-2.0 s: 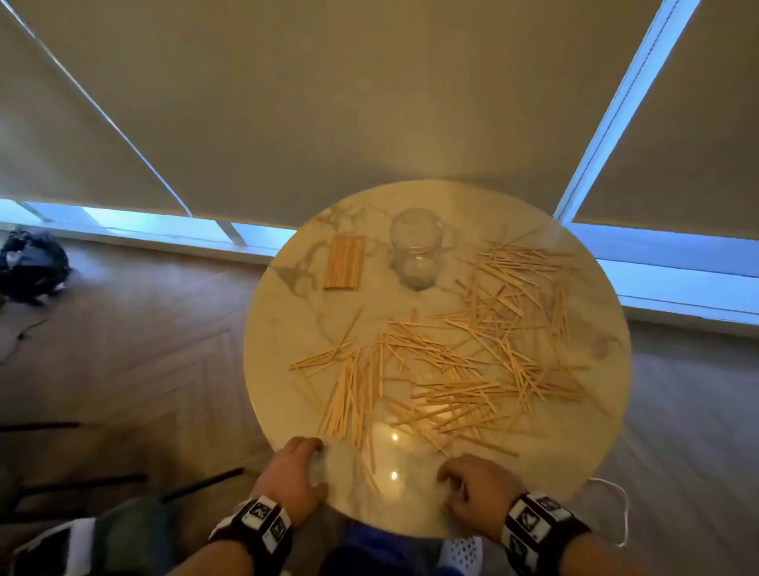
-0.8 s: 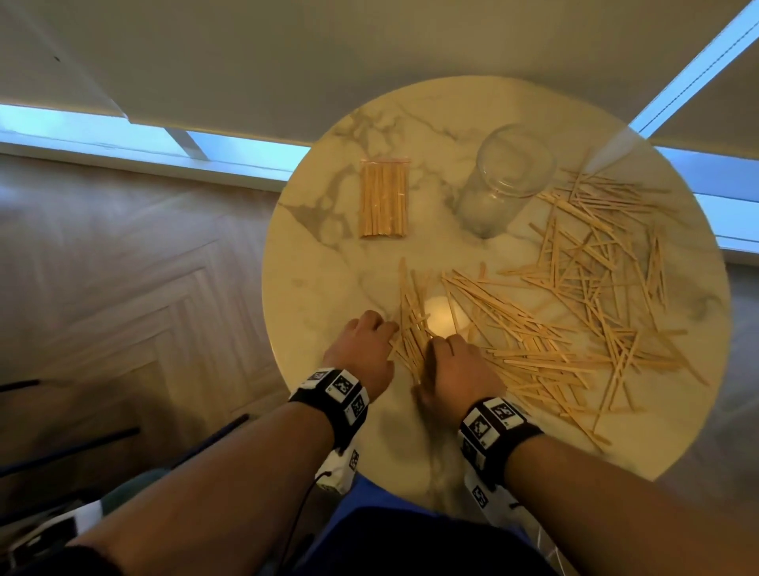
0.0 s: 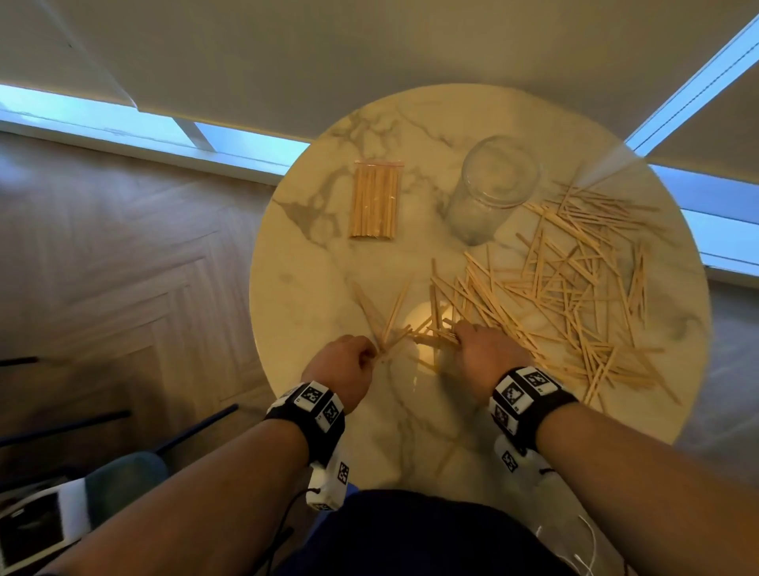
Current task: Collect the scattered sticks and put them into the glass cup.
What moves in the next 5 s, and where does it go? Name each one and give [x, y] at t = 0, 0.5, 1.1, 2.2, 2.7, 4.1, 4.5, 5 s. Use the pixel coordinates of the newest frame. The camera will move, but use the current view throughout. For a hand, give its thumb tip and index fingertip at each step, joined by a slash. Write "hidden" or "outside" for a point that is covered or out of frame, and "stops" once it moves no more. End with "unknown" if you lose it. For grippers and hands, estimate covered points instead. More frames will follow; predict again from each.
bunch of wooden sticks: [444, 336] [549, 263] [641, 181] [536, 156] [492, 198] [477, 212] stops
bunch of wooden sticks: [492, 306] [492, 306] [492, 306] [492, 306] [492, 306] [471, 347] [466, 341] [472, 332]
left hand: [370, 358]/[375, 354] [417, 349]/[407, 331] [571, 220]/[599, 225] [510, 191]/[478, 125] [511, 190]/[481, 134] [458, 407]/[455, 402] [437, 389]/[438, 367] [411, 377]/[408, 357]
right hand: [458, 346]/[454, 337] [522, 271]/[517, 281] outside/[685, 133] [536, 116]/[542, 148] [492, 175]/[505, 170] [500, 370]/[497, 344] [490, 358]/[481, 339] [503, 344]/[487, 322]

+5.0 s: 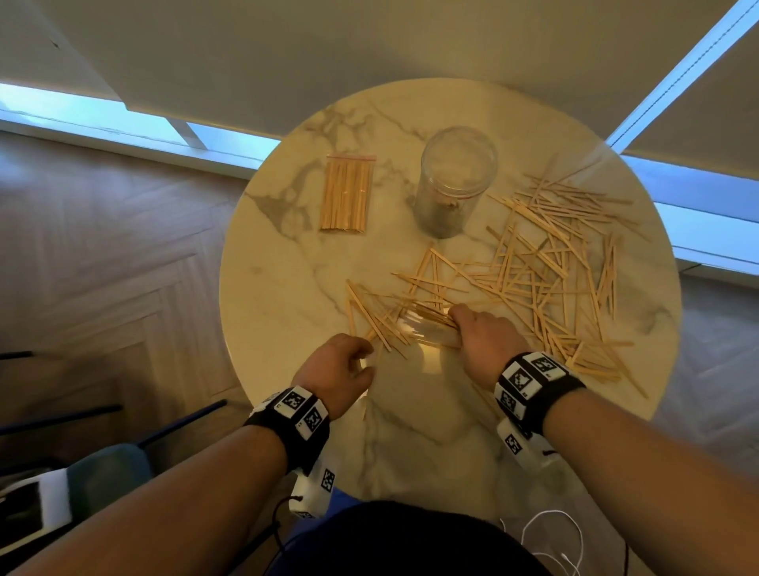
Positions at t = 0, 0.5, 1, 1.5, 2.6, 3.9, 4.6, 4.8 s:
bunch of wooden sticks: [436, 324] [476, 266] [622, 124] [531, 231] [496, 267] [462, 178] stops
bunch of wooden sticks: [543, 276] [543, 276] [543, 276] [543, 276] [543, 276] [543, 276] [525, 273] [478, 282]
left hand: [372, 368]/[371, 348] [384, 266]/[397, 270] [485, 226]/[535, 241] [497, 231]/[539, 226] [480, 216]/[503, 183] [467, 188]/[438, 121] [392, 355]/[385, 302] [396, 346]/[396, 306]
right hand: [464, 336]/[451, 314] [456, 280]/[481, 301] [567, 91]/[581, 161] [498, 205]/[513, 194] [456, 250]/[471, 270] [469, 160]/[459, 140] [539, 298]/[557, 268] [499, 312]/[503, 286]

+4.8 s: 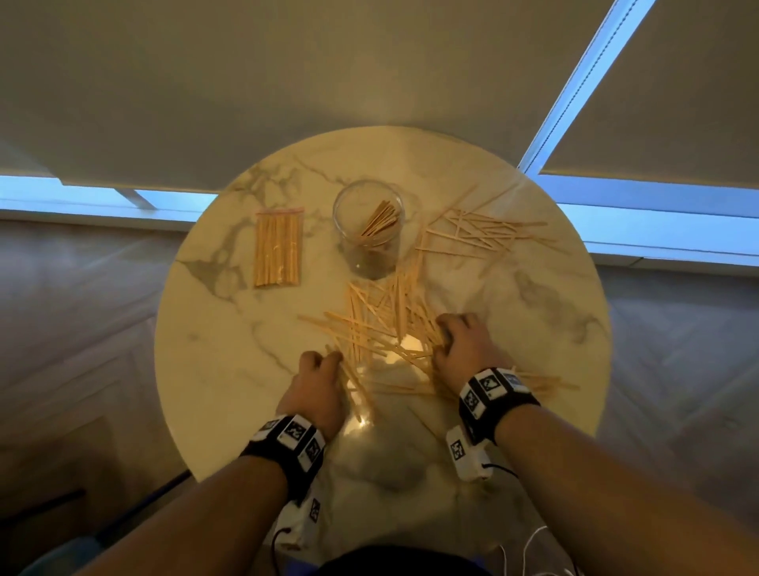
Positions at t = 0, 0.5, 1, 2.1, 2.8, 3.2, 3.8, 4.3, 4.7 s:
bunch of wooden sticks: [406, 323] [394, 346] [393, 337] [388, 335] [399, 336] [383, 331] [471, 243] [472, 226] [449, 234]
left hand: [339, 395]/[337, 353] [332, 437]/[333, 369] [355, 416]/[340, 365] [339, 399]/[337, 359] [344, 347]/[336, 319] [360, 281]/[372, 267] [381, 314]/[418, 340] [415, 329]/[419, 340] [377, 272]/[404, 319]
right hand: [437, 345]/[439, 318] [445, 474]/[436, 432] [395, 325]/[416, 301] [396, 339]/[404, 318] [398, 333]/[406, 339] [378, 354]/[385, 355] [455, 182]/[446, 217] [456, 185]/[446, 198] [436, 180]/[420, 196]

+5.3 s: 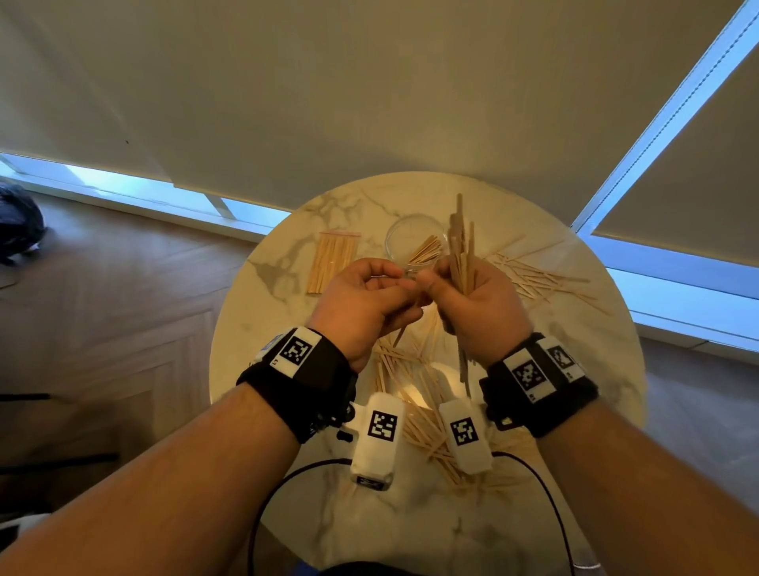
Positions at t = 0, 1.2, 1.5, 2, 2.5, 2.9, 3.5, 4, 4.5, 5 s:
bunch of wooden sticks: [461, 279] [435, 248] [425, 253] [454, 236] [429, 251] [422, 252] stops
bunch of wooden sticks: hidden hidden hidden [404, 388] [404, 388] [404, 388] [411, 379] [419, 393] [396, 368] [377, 362]
left hand: [414, 288]/[400, 274] [395, 258]/[432, 258] [394, 251]/[421, 258] [390, 242]/[384, 234] [411, 267]/[400, 216] [414, 266]/[396, 214] [369, 386]/[393, 337] [388, 400]/[403, 359] [366, 393]/[377, 359] [338, 383]/[353, 371]
right hand: [421, 274]/[427, 285] [424, 152]/[420, 181] [367, 214]/[390, 229] [437, 199]/[442, 224] [396, 249]/[436, 221] [435, 223]/[447, 203] [511, 285]/[500, 258] [466, 360]/[470, 344] [380, 396]/[418, 364] [399, 373]/[393, 362]

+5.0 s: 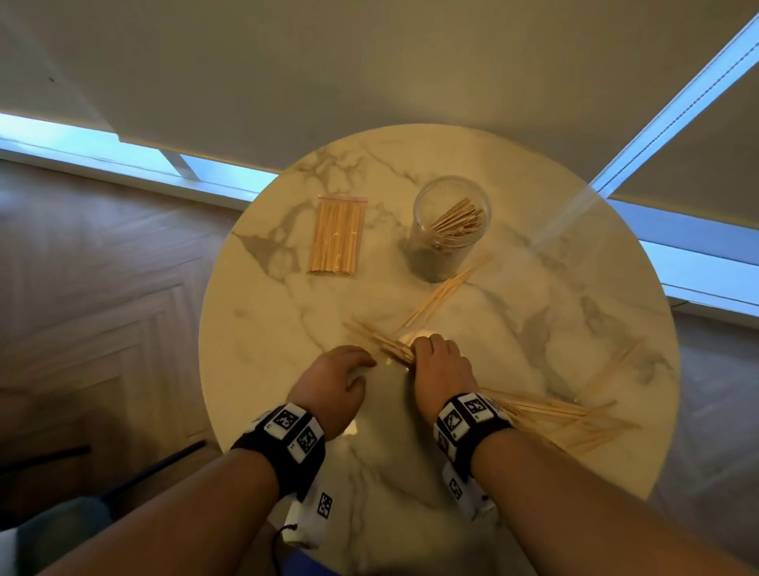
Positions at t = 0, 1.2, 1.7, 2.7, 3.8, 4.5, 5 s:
bunch of wooden sticks: [401, 350] [577, 170] [509, 201] [558, 208] [555, 224] [541, 205] [549, 151]
left hand: [360, 377]/[375, 361] [423, 255]/[464, 281] [442, 239]/[480, 265] [476, 321]/[479, 312] [467, 307]/[491, 317] [489, 222]/[483, 245] [435, 208]/[482, 216]
right hand: [425, 361]/[415, 347] [551, 129]/[546, 124] [511, 129]/[486, 183] [590, 126]/[565, 146] [624, 129]/[587, 165] [539, 124]/[514, 197] [593, 38]/[535, 151]

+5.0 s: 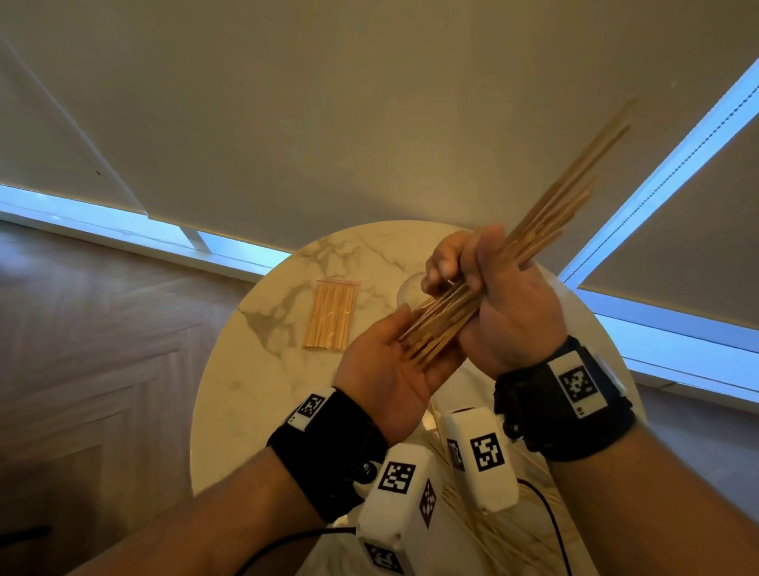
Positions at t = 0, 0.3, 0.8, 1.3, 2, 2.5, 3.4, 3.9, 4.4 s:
bunch of wooden sticks: [492, 271] [458, 297] [446, 319] [471, 306] [438, 298] [433, 310] stops
bunch of wooden sticks: [504, 528] [504, 528] [504, 528] [504, 528] [504, 528] [504, 528] [479, 475] [451, 471] [417, 474]
left hand: [407, 307]/[447, 314] [409, 311]/[444, 309] [415, 315]/[442, 325] [407, 317]/[414, 324] [434, 323]/[417, 270] [432, 333]/[394, 277] [420, 467]/[418, 428] [401, 497]/[411, 443] [373, 487]/[375, 447]
right hand: [494, 222]/[469, 283] [421, 260]/[416, 246] [406, 291]/[415, 313] [448, 275]/[457, 295] [408, 295]/[436, 266] [435, 282]/[439, 255] [476, 507]/[478, 483] [444, 531]/[446, 443] [435, 489]/[422, 446]

